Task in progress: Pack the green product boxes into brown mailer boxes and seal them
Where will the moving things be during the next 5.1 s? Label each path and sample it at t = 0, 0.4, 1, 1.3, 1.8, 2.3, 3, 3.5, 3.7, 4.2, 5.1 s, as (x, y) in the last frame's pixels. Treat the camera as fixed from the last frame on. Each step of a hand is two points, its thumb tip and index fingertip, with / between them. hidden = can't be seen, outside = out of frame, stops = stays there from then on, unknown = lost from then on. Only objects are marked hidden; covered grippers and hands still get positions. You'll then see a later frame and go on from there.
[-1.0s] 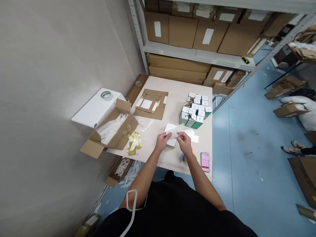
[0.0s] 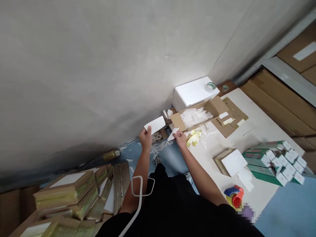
small brown taped mailer box: (230, 163) (230, 163) (230, 163) (230, 163) (230, 163) (230, 163) (228, 160) (223, 157) (220, 153) (228, 142) (82, 231)
white shipping label: (155, 125) (132, 136) (192, 138) (229, 156) (249, 165) (233, 158) (228, 158) (217, 151) hidden hidden hidden
white label backing paper: (173, 134) (152, 135) hidden hidden hidden hidden hidden hidden hidden hidden hidden
left hand: (149, 127)/(152, 129) (129, 137)/(132, 139) (193, 138)/(193, 137) (230, 160)/(232, 153) (247, 164)/(239, 156) (227, 155)/(227, 154) (229, 166)/(227, 158) (221, 152)/(215, 147) (219, 152)/(213, 146) (225, 152)/(218, 138) outside/(76, 231)
right hand: (173, 133)/(175, 134) (153, 131)/(155, 133) (202, 138)/(195, 141) (238, 157)/(233, 160) (256, 172)/(250, 171) (232, 161)/(236, 161) (232, 166)/(229, 165) (223, 163)/(224, 160) (221, 161)/(226, 157) (229, 152)/(232, 146) (106, 224)/(107, 196)

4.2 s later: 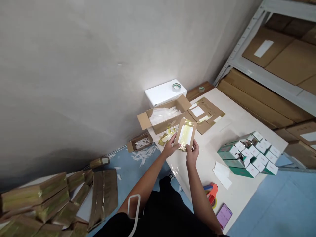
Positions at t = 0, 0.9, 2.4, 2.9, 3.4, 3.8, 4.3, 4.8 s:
small brown taped mailer box: (185, 135) (18, 215) outside outside outside outside outside outside
left hand: (181, 145)/(177, 133) outside/(10, 224) outside outside outside outside outside outside
right hand: (187, 145)/(193, 139) (38, 215)/(49, 190) outside outside outside outside outside outside

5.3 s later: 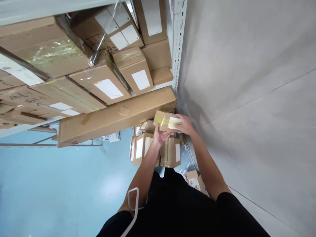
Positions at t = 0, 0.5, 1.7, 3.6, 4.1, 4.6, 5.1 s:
small brown taped mailer box: (169, 122) (142, 125) (162, 146) (158, 150) (169, 146) stops
white shipping label: hidden hidden hidden (154, 144) (163, 142) (163, 143) (164, 146)
left hand: (158, 123)/(167, 127) (129, 131)/(134, 134) (154, 148)/(153, 150) (158, 159)/(155, 150) (165, 157)/(162, 146) (167, 156)/(163, 146) (169, 158)/(165, 148)
right hand: (175, 125)/(175, 115) (149, 128)/(143, 117) (159, 159)/(166, 147) unknown

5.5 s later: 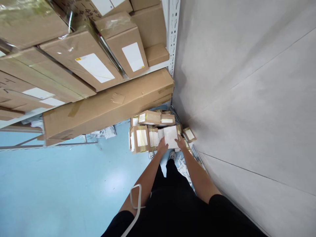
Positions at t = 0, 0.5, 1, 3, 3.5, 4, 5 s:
small brown taped mailer box: (171, 137) (162, 136) (162, 136) hidden hidden hidden hidden
white shipping label: (171, 137) (162, 134) (162, 134) hidden hidden hidden hidden
left hand: (168, 144)/(164, 136) (167, 140)/(169, 135) (185, 163)/(189, 156) outside outside outside unknown
right hand: (175, 139)/(177, 135) (180, 147)/(182, 142) (194, 177)/(199, 170) unknown

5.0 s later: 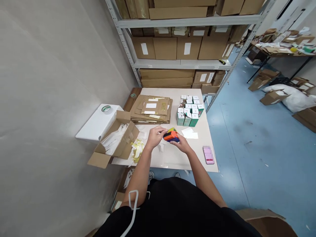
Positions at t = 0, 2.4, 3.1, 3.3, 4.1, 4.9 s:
orange and blue tape dispenser: (171, 136) (95, 127) stops
green and white product box: (181, 118) (181, 118) (181, 118) (181, 118) (178, 119) (175, 129)
right hand: (170, 142)/(171, 135) (102, 129)/(101, 124) (161, 132)/(162, 128) (173, 130)/(174, 126) (179, 123)/(180, 117) (179, 132)/(178, 128)

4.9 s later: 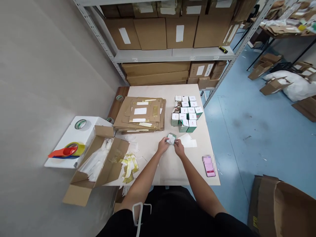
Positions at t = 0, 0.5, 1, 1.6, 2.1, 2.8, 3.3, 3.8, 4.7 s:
green and white product box: (171, 139) (170, 149) (164, 152) (155, 160) (149, 160) (151, 160) (154, 158) (155, 158) (156, 156)
cream bottle with metal lid: hidden hidden hidden hidden (146, 160) (148, 160) (151, 159) (153, 157) (139, 152)
left hand: (167, 142)/(169, 138) (169, 153)/(166, 146) (159, 153)/(158, 147) (151, 165)/(151, 152) (145, 166)/(144, 156) (147, 167)/(147, 154) (152, 165)/(150, 154) (153, 164)/(152, 155) (153, 167)/(150, 152)
right hand: (176, 145)/(174, 139) (170, 151)/(172, 147) (166, 155)/(167, 152) (153, 159)/(154, 156) (148, 158)/(151, 155) (151, 158)/(153, 158) (152, 160)/(154, 156) (151, 160)/(154, 158) (137, 145)/(144, 139)

